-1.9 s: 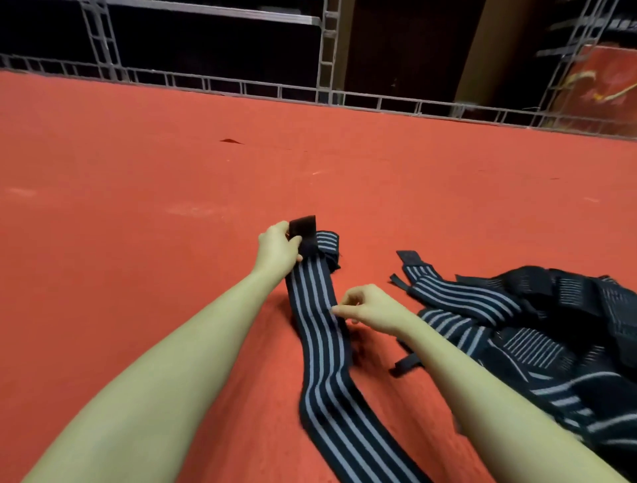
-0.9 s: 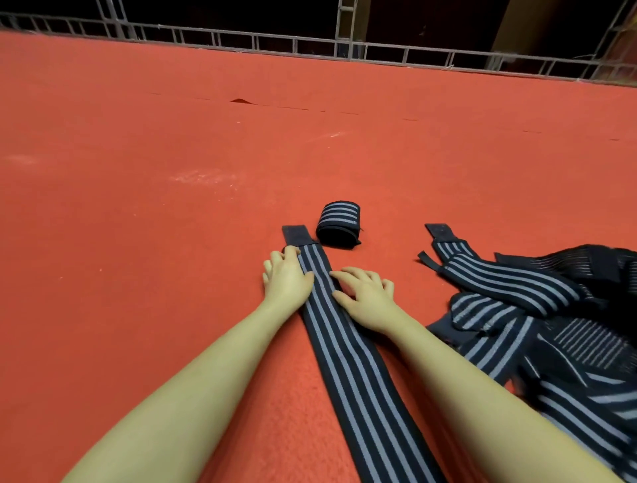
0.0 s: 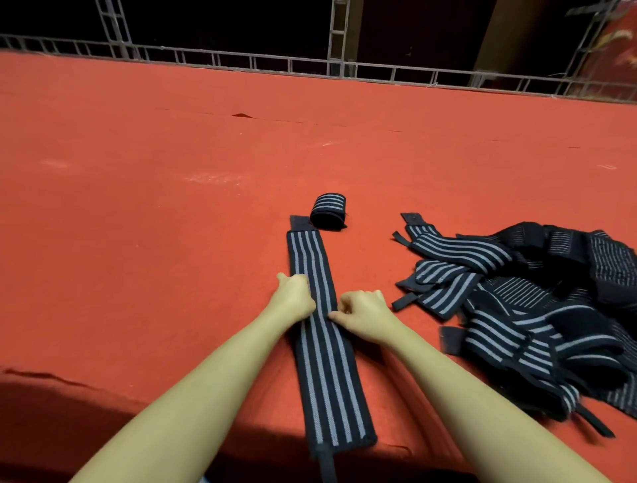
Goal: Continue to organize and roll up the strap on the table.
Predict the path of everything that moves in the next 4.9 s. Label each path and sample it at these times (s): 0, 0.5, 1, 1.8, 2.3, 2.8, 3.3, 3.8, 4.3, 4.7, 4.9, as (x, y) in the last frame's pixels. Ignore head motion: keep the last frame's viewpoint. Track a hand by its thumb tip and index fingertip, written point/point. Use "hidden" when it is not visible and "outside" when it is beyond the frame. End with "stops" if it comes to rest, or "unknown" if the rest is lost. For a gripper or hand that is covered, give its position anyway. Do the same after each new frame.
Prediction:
black strap with grey stripes: (463, 250) (463, 250) (443, 247) (430, 227) (401, 192) (378, 211) (361, 265) (356, 251) (342, 249) (328, 273) (348, 275)
left hand: (303, 298)/(306, 285) (392, 273)/(391, 266) (429, 245)/(434, 231) (413, 207)/(411, 204) (403, 204)/(392, 179) (348, 176)/(359, 175) (403, 203)/(373, 211) (396, 179)/(383, 158) (380, 159)/(368, 138) (352, 194)/(356, 172) (375, 182)/(372, 173)
right hand: (327, 308)/(346, 316) (420, 265)/(419, 258) (450, 253)/(470, 239) (450, 227)/(452, 213) (412, 194)/(419, 200) (422, 232)/(427, 225) (412, 186)/(411, 184) (412, 186)/(412, 172) (373, 219)/(370, 192) (404, 186)/(396, 165) (402, 168)/(395, 147)

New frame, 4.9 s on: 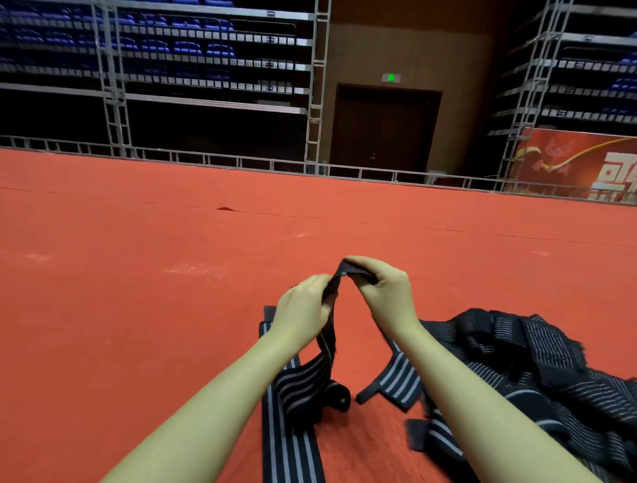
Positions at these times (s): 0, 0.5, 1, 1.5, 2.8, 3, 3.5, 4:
black strap with grey stripes: (314, 370) (311, 349) (318, 319) (322, 330) (320, 398) (319, 433) (292, 452) (284, 400)
left hand: (333, 285)/(331, 276) (336, 264)/(335, 267) (325, 225)/(328, 227) (301, 252)/(307, 242) (305, 280)/(318, 258) (298, 300)/(311, 279) (287, 330)/(296, 313) (278, 311)/(275, 311)
right hand: (354, 273)/(347, 257) (357, 255)/(353, 253) (323, 303)/(322, 287) (329, 261)/(334, 263) (322, 363)/(330, 363) (319, 401)/(330, 399) (302, 451)/(326, 457) (300, 323)/(315, 321)

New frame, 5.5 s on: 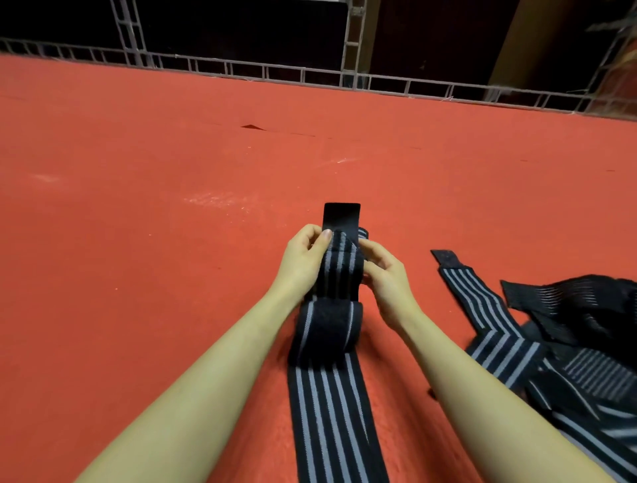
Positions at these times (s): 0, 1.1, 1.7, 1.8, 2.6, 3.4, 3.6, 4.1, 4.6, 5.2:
black strap with grey stripes: (360, 408) (369, 410) (371, 411) (371, 412) (372, 439) (406, 415) (427, 406) (433, 349) (433, 373) (436, 395)
black strap with grey stripes: (326, 339) (392, 388) (399, 394) (399, 397) (413, 417) (432, 368) (443, 347) (445, 310) (441, 348) (433, 382)
left hand: (329, 230)/(332, 246) (427, 220)/(416, 253) (435, 218)/(415, 241) (437, 217)/(418, 238) (456, 224)/(444, 232) (456, 173)/(419, 188) (481, 125)/(445, 116) (501, 42)/(478, 46) (459, 107)/(448, 104) (407, 247)/(452, 229)
right hand: (352, 260)/(346, 240) (464, 228)/(448, 231) (471, 223)/(460, 245) (466, 218)/(472, 243) (463, 191)/(456, 201) (454, 222)/(453, 198) (495, 154)/(498, 152) (470, 230)/(507, 209) (461, 258)/(457, 231) (463, 249)/(470, 233)

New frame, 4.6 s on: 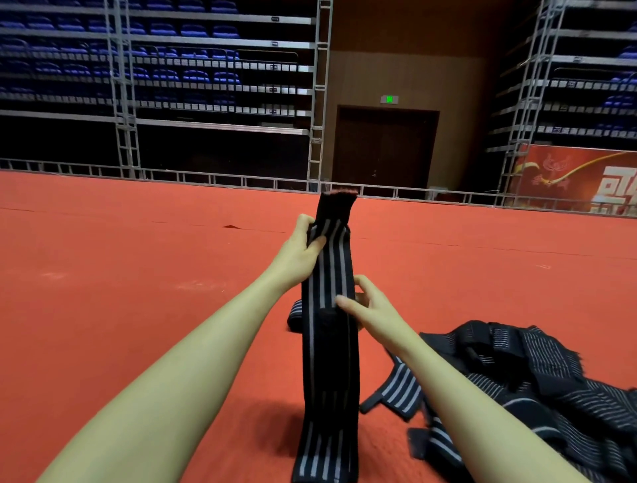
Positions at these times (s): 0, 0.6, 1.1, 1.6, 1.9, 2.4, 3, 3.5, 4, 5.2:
black strap with grey stripes: (333, 364) (344, 386) (347, 381) (350, 379) (350, 383) (348, 386) (346, 389) (346, 384) (347, 383) (341, 373)
black strap with grey stripes: (331, 344) (332, 367) (335, 362) (337, 364) (338, 365) (335, 372) (332, 375) (332, 369) (333, 363) (337, 373)
left hand: (324, 231)/(321, 229) (316, 295)/(331, 282) (342, 279)/(331, 283) (339, 278)/(326, 279) (335, 281)/(333, 263) (330, 296)/(319, 284) (319, 316)/(332, 298) (328, 290)/(323, 288) (331, 290)/(330, 280) (339, 306)/(329, 303)
right hand: (335, 295)/(336, 284) (347, 295)/(339, 283) (351, 289)/(341, 259) (344, 288)/(342, 267) (350, 282)/(345, 264) (338, 303)/(337, 280) (338, 294)/(330, 293) (337, 305)/(345, 283) (342, 301)/(349, 271) (356, 298)/(350, 293)

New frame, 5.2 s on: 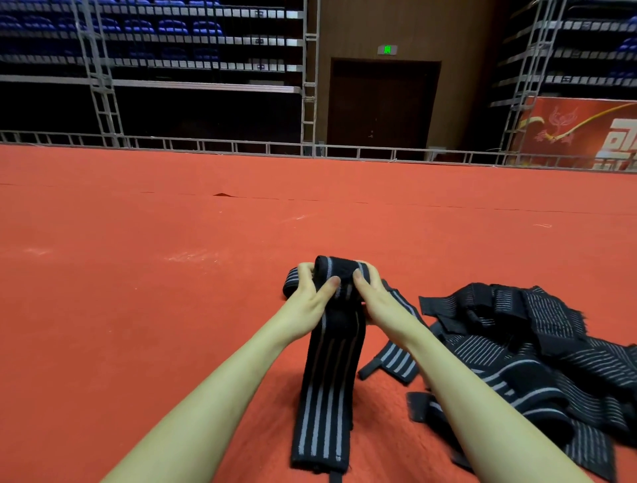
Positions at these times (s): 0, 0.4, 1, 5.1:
black strap with grey stripes: (338, 344) (340, 343) (316, 346) (339, 280)
black strap with grey stripes: (333, 344) (335, 343) (326, 346) (339, 280)
left hand: (335, 274)/(324, 271) (328, 299)/(329, 273) (327, 273)/(323, 288) (331, 282)/(330, 279)
right hand: (353, 265)/(347, 260) (355, 263)/(342, 276) (334, 300)/(337, 276) (346, 282)/(351, 283)

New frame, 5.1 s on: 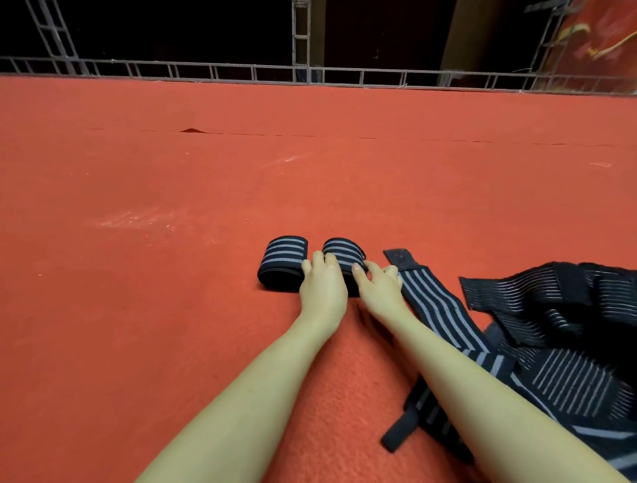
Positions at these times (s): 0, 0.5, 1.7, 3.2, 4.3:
black strap with grey stripes: (448, 319) (441, 361) (467, 334) (551, 369) outside
left hand: (333, 266)/(331, 259) (387, 272)/(385, 264) (454, 250)/(434, 232) (420, 189)/(410, 177) (174, 311)/(148, 184)
right hand: (356, 264)/(362, 261) (419, 279)/(423, 275) (457, 282)/(467, 273) (535, 282)/(551, 298) outside/(339, 380)

